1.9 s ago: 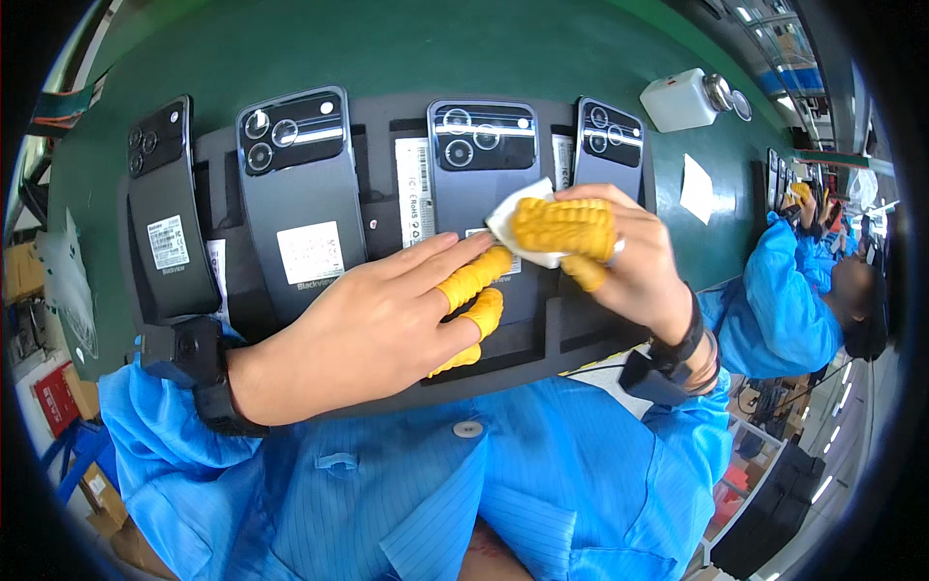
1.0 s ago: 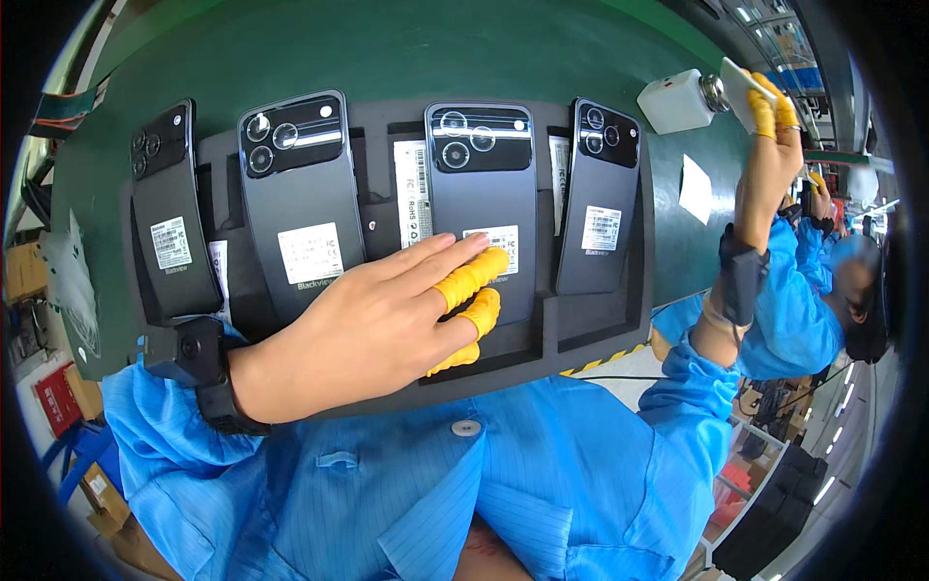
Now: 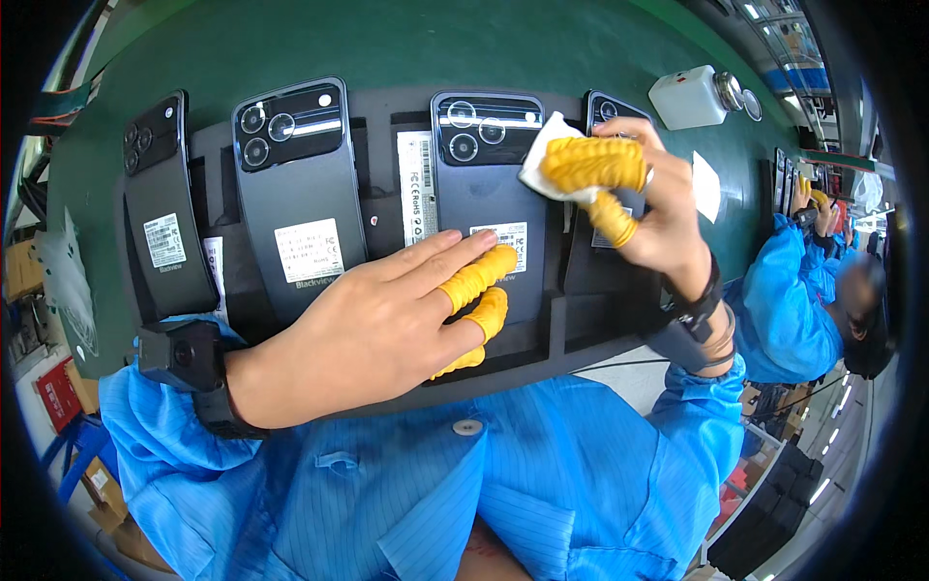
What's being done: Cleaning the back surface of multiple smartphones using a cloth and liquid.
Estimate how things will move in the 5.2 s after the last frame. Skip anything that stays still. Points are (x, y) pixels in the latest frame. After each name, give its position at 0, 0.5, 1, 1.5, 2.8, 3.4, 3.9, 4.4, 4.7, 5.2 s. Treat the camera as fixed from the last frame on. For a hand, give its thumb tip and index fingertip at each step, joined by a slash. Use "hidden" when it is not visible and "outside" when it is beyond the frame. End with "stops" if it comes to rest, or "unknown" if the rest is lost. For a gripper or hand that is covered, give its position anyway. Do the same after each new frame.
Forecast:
small folded white cleaning cloth: (553, 160) (544, 137) (510, 127) (480, 171) (498, 275) (488, 247) (272, 109) (309, 125) (279, 167) (333, 134)
right hand: (580, 189)/(570, 168) (567, 180)/(548, 151) (538, 174)/(521, 148) (520, 220)/(512, 200) (560, 230)/(508, 199) (504, 249)/(492, 177) (319, 158)/(281, 142) (349, 187)/(301, 168) (324, 217)/(274, 204) (377, 203)/(324, 176)

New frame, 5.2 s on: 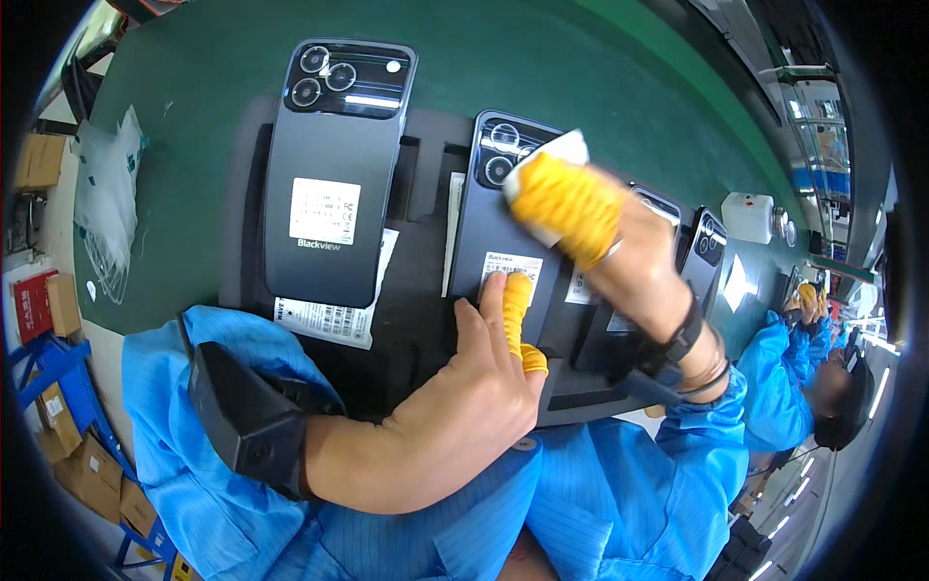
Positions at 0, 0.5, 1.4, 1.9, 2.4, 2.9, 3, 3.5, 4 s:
small folded white cleaning cloth: (546, 170) (561, 138) (560, 152) (559, 146) (600, 161) (479, 206) (525, 197) (566, 179) (554, 146)
right hand: (557, 241)/(536, 205) (591, 179)/(581, 144) (581, 203)/(571, 172) (575, 205)/(558, 174) (612, 190)/(605, 154) (513, 270)/(495, 238) (552, 232)/(538, 203) (587, 226)/(576, 205) (570, 212)/(559, 180)

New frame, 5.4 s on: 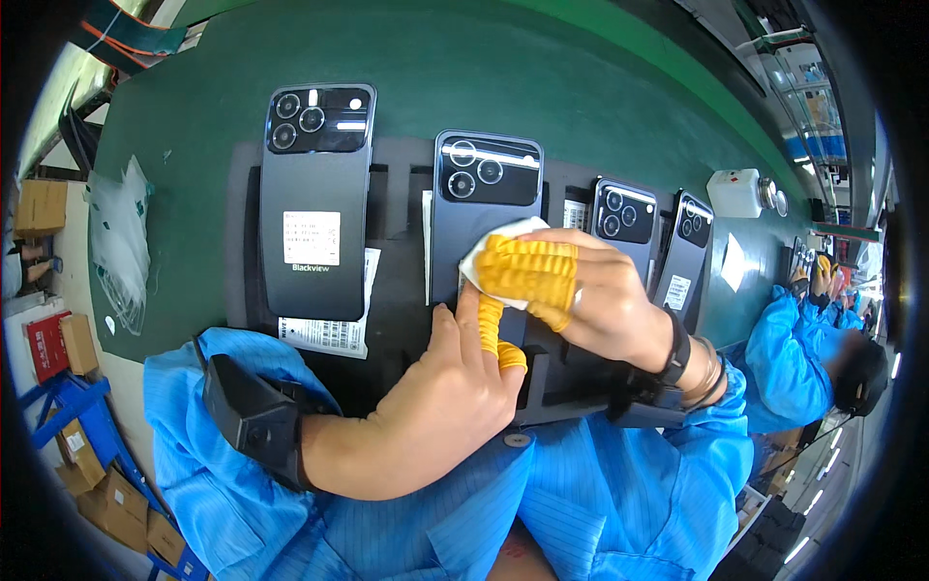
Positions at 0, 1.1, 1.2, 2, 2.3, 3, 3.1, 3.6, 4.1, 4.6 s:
small folded white cleaning cloth: (498, 257) (587, 177) (586, 157) (569, 266) (782, 177) (775, 153) (730, 119) (503, 233) (496, 190) (474, 173)
black foam phone tray: (549, 337) (628, 323) stops
dark grey smartphone: (315, 203) (315, 203) (315, 203) (466, 273) (453, 269) (463, 272) stops
left hand: (471, 378)/(469, 357) (379, 306)/(310, 261) (382, 308)/(314, 259) (491, 379)/(490, 361) (488, 372)/(476, 346) (488, 376)/(493, 360) (485, 370)/(488, 359) (501, 371)/(492, 366) (502, 370)/(492, 337) (502, 368)/(498, 328)
right hand: (530, 301)/(507, 273) (609, 190)/(593, 154) (602, 173)/(586, 139) (598, 285)/(580, 259) (794, 189)/(797, 168) (792, 174)/(793, 155) (744, 145)/(745, 116) (539, 295)/(515, 264) (536, 238)/(522, 215) (520, 236)/(501, 203)

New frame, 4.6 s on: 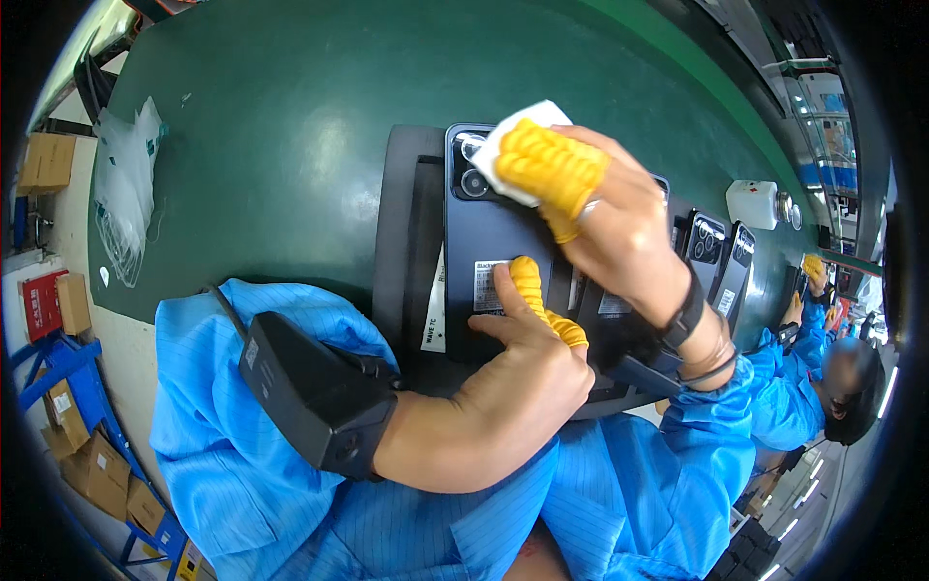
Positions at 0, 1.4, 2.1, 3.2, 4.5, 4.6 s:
small folded white cleaning cloth: (515, 145) (464, 135) (527, 146) (553, 146) (657, 208) (661, 208)
dark grey smartphone: (496, 238) (505, 229) (504, 233) (505, 232) (519, 264) (519, 264)
left hand: (520, 351)/(520, 308) (525, 337)/(525, 313) (506, 333)/(521, 292) (528, 346)/(515, 332) (562, 242)/(577, 163) (572, 230)/(595, 148)
right hand: (554, 215)/(541, 178) (514, 183)/(484, 154) (559, 202)/(541, 166) (580, 196)/(564, 162) (698, 214)/(677, 166) (703, 219)/(679, 167)

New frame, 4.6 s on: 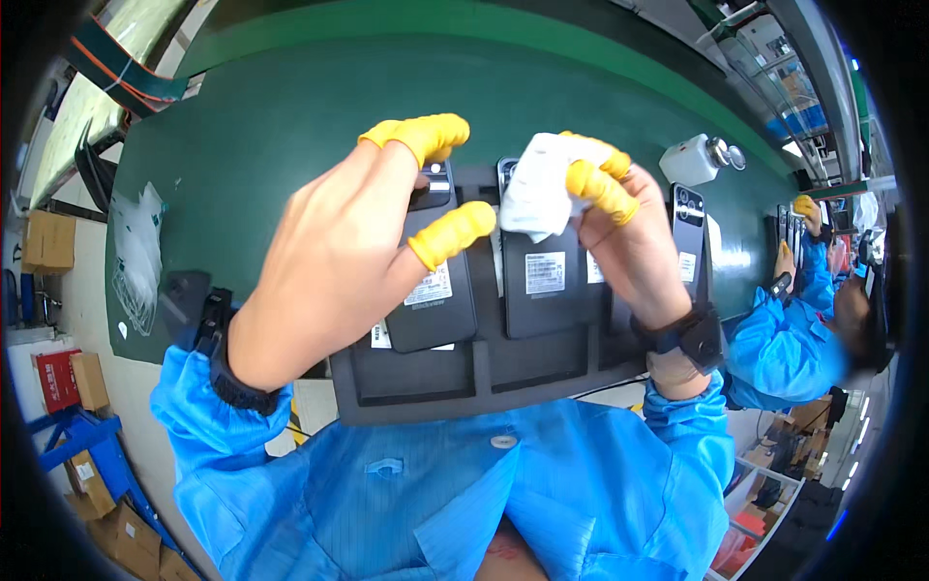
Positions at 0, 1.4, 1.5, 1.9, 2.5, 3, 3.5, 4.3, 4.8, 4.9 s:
white square cleaning cloth: hidden hidden hidden hidden hidden hidden (817, 183) (628, 241) (682, 248) (703, 281)
right hand: (582, 178)/(553, 143) (677, 317)/(687, 303) (676, 318)/(683, 304) (674, 319)/(678, 305) (674, 320)/(676, 306) (673, 323)/(677, 308) (780, 279)/(743, 201) (670, 244)/(659, 216) (708, 264)/(710, 230) (731, 292)/(730, 256)

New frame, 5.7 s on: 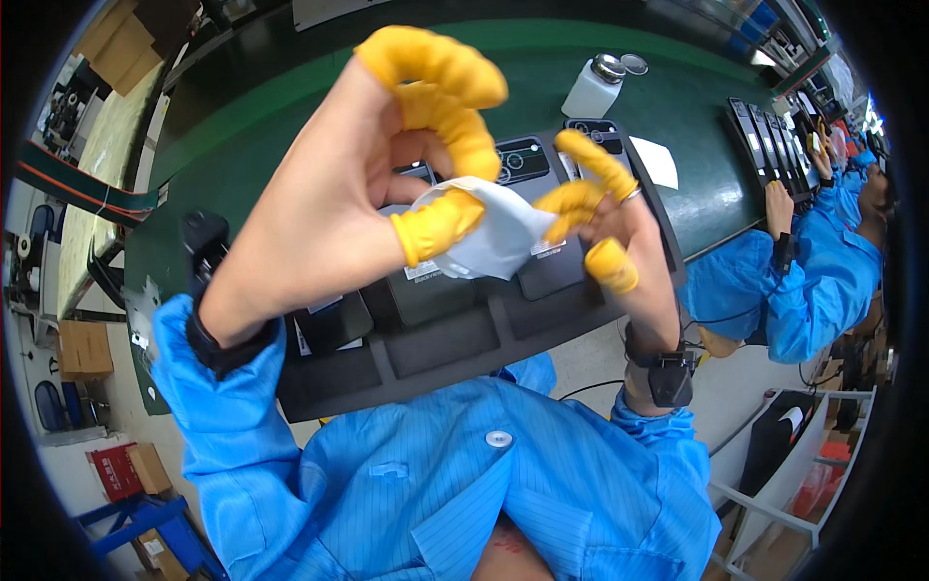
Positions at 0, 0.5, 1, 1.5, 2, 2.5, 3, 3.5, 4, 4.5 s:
white square cleaning cloth: (491, 228) (527, 215) (547, 240) (525, 233) (590, 219) (599, 246) (608, 274) (585, 260) (586, 245) (635, 235)
left hand: (472, 209)/(459, 60) (473, 211)/(486, 127) (488, 241)/(498, 202) (498, 238)/(505, 182) (521, 223)/(539, 165) (548, 292)/(605, 260) (571, 295)/(566, 184) (565, 270)/(557, 215) (577, 257)/(553, 211) (609, 268)/(601, 201)
right hand: (566, 268)/(561, 141) (537, 247)/(527, 212) (594, 244)/(567, 176) (524, 277)/(559, 145) (539, 219)/(552, 171) (524, 250)/(524, 200) (568, 298)/(606, 247) (586, 291)/(591, 231) (618, 252)/(597, 214) (648, 247)/(637, 215)

